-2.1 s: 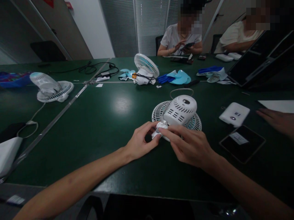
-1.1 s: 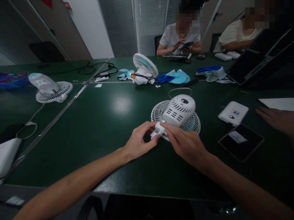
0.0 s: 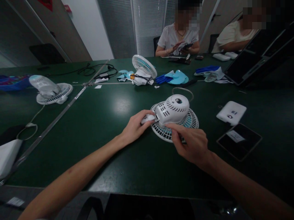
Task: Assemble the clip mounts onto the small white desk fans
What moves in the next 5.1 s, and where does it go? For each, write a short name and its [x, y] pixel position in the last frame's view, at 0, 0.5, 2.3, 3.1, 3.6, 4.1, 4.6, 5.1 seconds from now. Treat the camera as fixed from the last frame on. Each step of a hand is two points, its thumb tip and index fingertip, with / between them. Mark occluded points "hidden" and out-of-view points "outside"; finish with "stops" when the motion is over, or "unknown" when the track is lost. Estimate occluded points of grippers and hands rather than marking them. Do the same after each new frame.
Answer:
small white desk fan: [174, 115] [110, 90] [95, 90] [169, 114] [172, 114] stops
white plastic clip mount: [147, 119] [94, 96] [93, 108] [93, 108] [93, 108] [145, 131] [145, 124] [148, 122]
screw with white knob: hidden hidden [99, 107] [130, 127] [149, 139] [151, 143] [160, 130] [156, 129]
left hand: [152, 121]/[153, 115] [100, 99]/[94, 94] [87, 98]/[88, 101] [151, 121]/[152, 123] [150, 130]/[149, 120] [145, 139]/[149, 133] [146, 129]/[148, 126] [150, 127]/[151, 124]
right hand: [174, 132]/[167, 126] [174, 131]/[166, 126] [170, 132]/[162, 129] [154, 146]/[145, 135] [153, 144]/[150, 136] [155, 146]/[151, 140] [164, 134]/[158, 128] [162, 132]/[159, 127]

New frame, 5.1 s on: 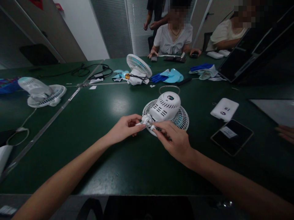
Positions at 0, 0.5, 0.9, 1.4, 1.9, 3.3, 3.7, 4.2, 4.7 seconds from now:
left hand: [145, 127]/[146, 124] [151, 133]/[150, 127] [151, 132]/[149, 127] stops
right hand: [157, 132]/[153, 126] [160, 129]/[152, 123] [158, 131]/[155, 126] [159, 131]/[157, 127] [157, 134]/[158, 134] [162, 131]/[156, 126] [162, 131]/[157, 126] [160, 136]/[154, 131] [159, 137]/[153, 131]

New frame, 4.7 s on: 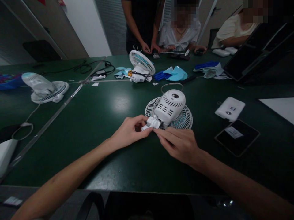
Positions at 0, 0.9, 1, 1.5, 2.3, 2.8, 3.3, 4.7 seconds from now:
small white desk fan: [170, 109] [170, 109] [169, 109] [170, 110] [160, 110] [91, 88] [72, 91] hidden
white plastic clip mount: [149, 124] [149, 124] [149, 124] [149, 123] [138, 108] [77, 95] [59, 101] hidden
screw with white knob: [157, 124] [156, 124] [156, 123] [155, 123] hidden hidden hidden [103, 110]
left hand: [152, 130]/[152, 124] [152, 130]/[151, 125] [152, 130]/[151, 125] [151, 129]/[151, 121] [143, 112]/[144, 104] [86, 96]/[77, 92] [67, 103]/[55, 99] unknown
right hand: [162, 135]/[156, 129] [165, 130]/[159, 124] [165, 130]/[160, 126] [163, 134]/[155, 128] [175, 122]/[170, 112] [173, 122]/[168, 112] [172, 122]/[167, 113] [167, 126]/[161, 119]

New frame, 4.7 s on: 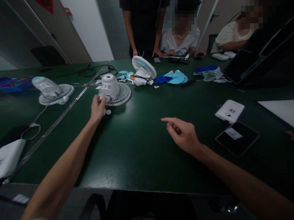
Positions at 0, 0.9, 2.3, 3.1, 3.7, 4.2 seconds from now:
white plastic clip mount: hidden [143, 132] [153, 121] [155, 126] stops
screw with white knob: [108, 112] [151, 131] [157, 131] [162, 126] stops
right hand: [168, 127]/[163, 120] [158, 140]/[152, 128] [163, 131]/[160, 131] [168, 127]/[165, 124] [168, 131]/[160, 125] [166, 131]/[162, 125]

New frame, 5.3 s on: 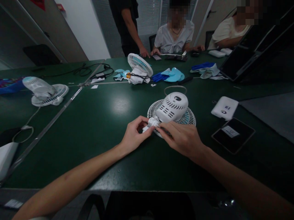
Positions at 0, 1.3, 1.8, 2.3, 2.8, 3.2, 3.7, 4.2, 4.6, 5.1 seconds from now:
right hand: [162, 130]/[161, 128] [169, 128]/[160, 126] [162, 130]/[163, 130] [165, 130]/[160, 126] [165, 131]/[159, 127] [163, 129]/[162, 127] [167, 130]/[159, 125] [166, 131]/[159, 126] [162, 129]/[164, 131] [162, 130]/[165, 132]

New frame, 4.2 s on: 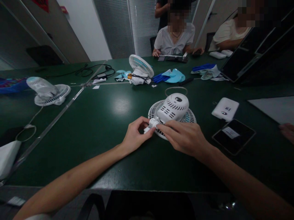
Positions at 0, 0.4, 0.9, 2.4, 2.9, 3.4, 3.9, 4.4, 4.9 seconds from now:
small white desk fan: [173, 112] [173, 112] [173, 112] [172, 112] [132, 96] [83, 92] stops
white plastic clip mount: [151, 125] [150, 125] [151, 125] [152, 127] [114, 99] [70, 100] [76, 104] [82, 108] [87, 112]
screw with white knob: [157, 124] [157, 124] [157, 125] [158, 126] hidden hidden hidden hidden [99, 110]
left hand: [155, 130]/[152, 125] [155, 130]/[152, 125] [154, 129]/[152, 125] [158, 132]/[159, 119] [117, 101]/[117, 97] [76, 101]/[71, 98] [79, 98]/[73, 94] [84, 98]/[81, 94] [80, 99]/[70, 97]
right hand: [166, 131]/[159, 126] [162, 129]/[165, 131] [162, 130]/[165, 132] [159, 136]/[164, 139] [161, 135]/[165, 138] [161, 133]/[164, 137] stops

